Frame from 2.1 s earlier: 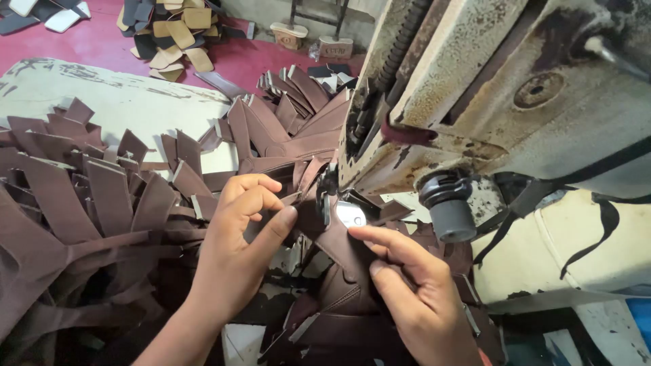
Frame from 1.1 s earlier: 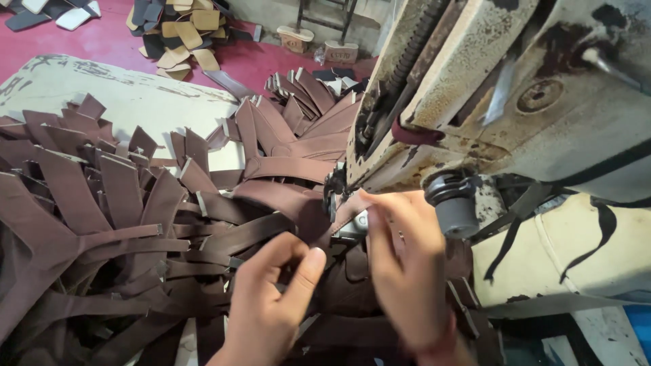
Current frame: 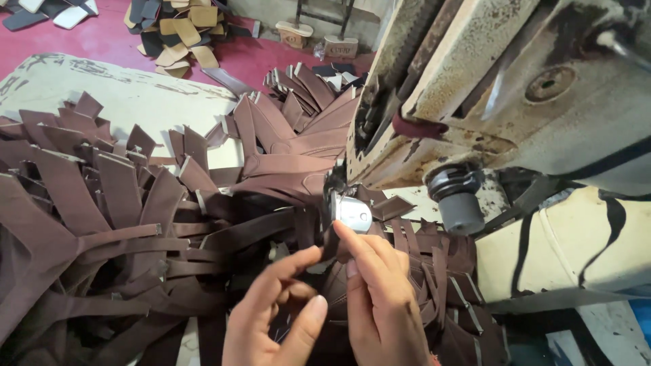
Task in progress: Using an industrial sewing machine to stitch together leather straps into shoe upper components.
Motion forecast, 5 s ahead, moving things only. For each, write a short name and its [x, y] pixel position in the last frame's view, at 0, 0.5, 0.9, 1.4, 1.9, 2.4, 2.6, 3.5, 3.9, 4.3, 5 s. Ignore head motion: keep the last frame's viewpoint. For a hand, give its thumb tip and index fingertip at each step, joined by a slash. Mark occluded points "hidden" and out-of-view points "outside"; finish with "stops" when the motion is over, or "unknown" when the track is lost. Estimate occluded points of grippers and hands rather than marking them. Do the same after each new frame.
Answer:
brown Y-shaped leather strap: [303, 188] [281, 162] stops
brown Y-shaped leather strap: hidden hidden [375, 334] [344, 319] [317, 308] [324, 305] [328, 301] [332, 251] [330, 240] [332, 227] [320, 223]
left hand: [319, 307]/[308, 261] [309, 276]/[303, 238] [324, 306]/[326, 275] [337, 268]/[339, 288] [316, 249]/[323, 267] [318, 279]/[316, 272] [314, 297]/[314, 271] [312, 232]/[323, 197] [314, 222]/[327, 196] [326, 206]/[336, 213] [311, 207]/[328, 195]
right hand: [355, 267]/[342, 227] [397, 355]/[416, 332] [388, 361]/[402, 341] [346, 339]/[368, 305] [315, 346]/[327, 292] [339, 346]/[359, 299] [344, 340]/[362, 296] [340, 293]/[358, 245] [340, 278]/[357, 234] [344, 276]/[361, 233] [359, 250]/[361, 212]

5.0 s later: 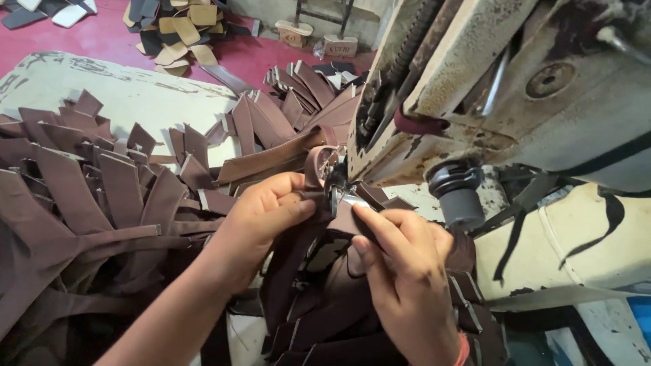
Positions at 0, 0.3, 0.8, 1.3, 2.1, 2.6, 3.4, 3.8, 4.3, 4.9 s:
brown Y-shaped leather strap: [320, 219] [325, 220] [335, 235] [334, 232] [319, 219] [304, 216] [298, 181] [295, 187] [282, 183] [282, 183]
left hand: [311, 203]/[328, 191] [310, 211]/[315, 189] [318, 220]/[305, 210] [299, 208]/[292, 212] [290, 232]/[278, 244] [318, 257]/[306, 268] [317, 292]/[314, 254] [311, 279]/[308, 241] [324, 284]/[318, 247] [346, 316]/[362, 267]
right hand: [359, 244]/[361, 207] [360, 240]/[365, 208] [348, 290]/[352, 246] [372, 273]/[361, 237] [382, 222]/[356, 201] [368, 216]/[369, 203] [345, 260]/[337, 220] [369, 314]/[377, 273] unknown

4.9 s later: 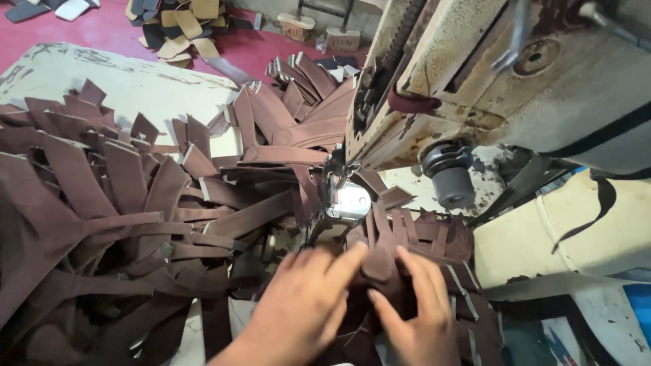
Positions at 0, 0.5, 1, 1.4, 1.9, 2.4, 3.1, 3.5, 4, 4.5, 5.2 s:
brown Y-shaped leather strap: hidden hidden [351, 331] [336, 318] [319, 305] [321, 292] [328, 254] [327, 235] [323, 213] [322, 220] [333, 220]
left hand: [347, 306]/[363, 257] [351, 300]/[344, 280] [354, 321]/[340, 296] [336, 267]/[329, 291] [319, 240]/[320, 271] [317, 268]/[317, 269] [314, 239]/[314, 223] [310, 215]/[313, 202] [318, 189]/[334, 190] [309, 206]/[309, 185] [293, 200]/[294, 183]
right hand: [378, 301]/[402, 259] [359, 318]/[379, 279] [350, 346]/[369, 328] [352, 335]/[357, 315] [347, 324]/[343, 299] [339, 329]/[345, 291] [346, 301]/[365, 254] [337, 278]/[356, 235] [342, 249]/[356, 209] [323, 281]/[339, 233] [375, 257]/[355, 220]

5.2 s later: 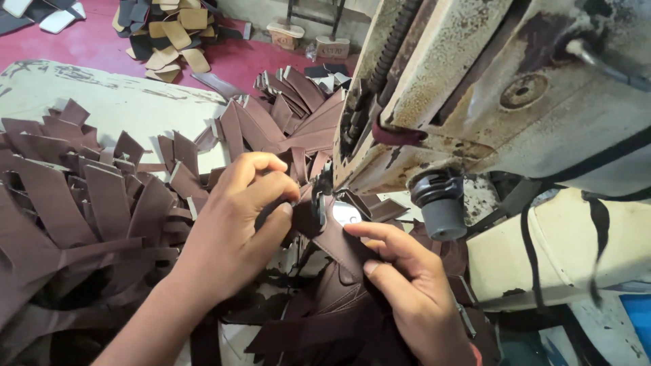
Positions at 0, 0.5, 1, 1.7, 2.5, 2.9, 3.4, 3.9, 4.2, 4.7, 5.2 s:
brown Y-shaped leather strap: [328, 232] [317, 212] [300, 205] [300, 205] [297, 197] [288, 189] [276, 173] stops
brown Y-shaped leather strap: hidden hidden hidden hidden hidden hidden [367, 303] [361, 336] [335, 331] [321, 310] [320, 302]
left hand: [287, 214]/[287, 196] [284, 217]/[272, 227] [298, 243]/[283, 257] [312, 252]/[307, 260] [318, 318]/[311, 267] [313, 299]/[300, 247] [304, 248]/[294, 204] [341, 335]/[337, 315] [331, 314]/[322, 328] [323, 256]/[337, 276] [327, 246]/[327, 269]
right hand: [371, 268]/[350, 231] [372, 228]/[347, 209] [369, 189]/[354, 182] [337, 258]/[332, 219] [346, 263]/[336, 223] [342, 264]/[334, 218] unknown

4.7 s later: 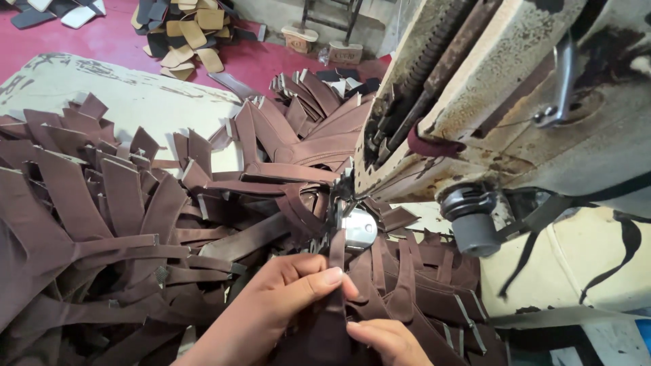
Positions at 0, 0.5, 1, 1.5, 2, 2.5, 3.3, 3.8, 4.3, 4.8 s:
brown Y-shaped leather strap: [328, 330] [328, 324] [334, 298] [337, 268] [337, 247] [335, 232] [342, 245] [342, 235] [320, 225] [313, 223]
left hand: [333, 276]/[347, 297] [337, 265]/[336, 289] [331, 274]/[331, 271] [319, 253]/[323, 240] [319, 229]/[325, 215] [326, 207]/[342, 208] [320, 235]/[304, 198] [312, 241]/[296, 221] [302, 270]/[284, 263] [320, 286]/[302, 283]
right hand: [360, 355]/[357, 329] [328, 350]/[353, 305] [348, 342]/[369, 303] [349, 318]/[368, 273] [341, 295]/[364, 254] [350, 270]/[364, 230] [363, 291]/[361, 252] [388, 248]/[366, 232] [388, 224]/[374, 211] [365, 229]/[366, 216]

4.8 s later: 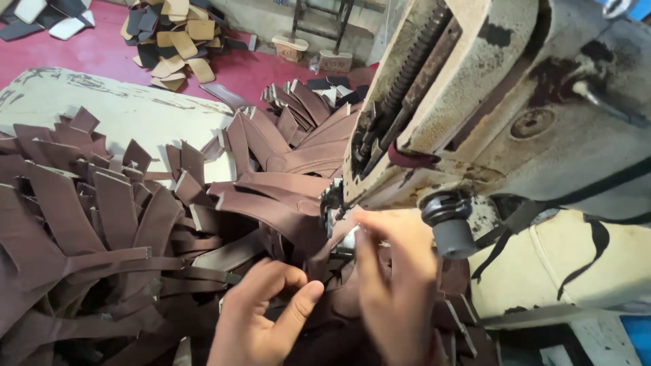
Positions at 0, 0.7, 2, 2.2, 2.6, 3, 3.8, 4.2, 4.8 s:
brown Y-shaped leather strap: [307, 229] [304, 204] [286, 197] stops
brown Y-shaped leather strap: hidden hidden [327, 338] [322, 332] [320, 322] [329, 297] [330, 254] [323, 238] [326, 245]
left hand: [316, 290]/[298, 288] [319, 303]/[314, 277] [335, 287]/[332, 312] [331, 271]/[333, 303] [319, 275]/[314, 286] [315, 288]/[313, 264] [318, 233]/[334, 215] [315, 217]/[331, 213] [314, 234]/[299, 212]
right hand: [358, 233]/[359, 220] [344, 281]/[338, 240] [353, 365]/[353, 346] [348, 350]/[348, 329] [344, 340]/[350, 309] [340, 341]/[359, 297] [337, 293]/[356, 249] [346, 267]/[355, 223] [342, 304]/[346, 258]

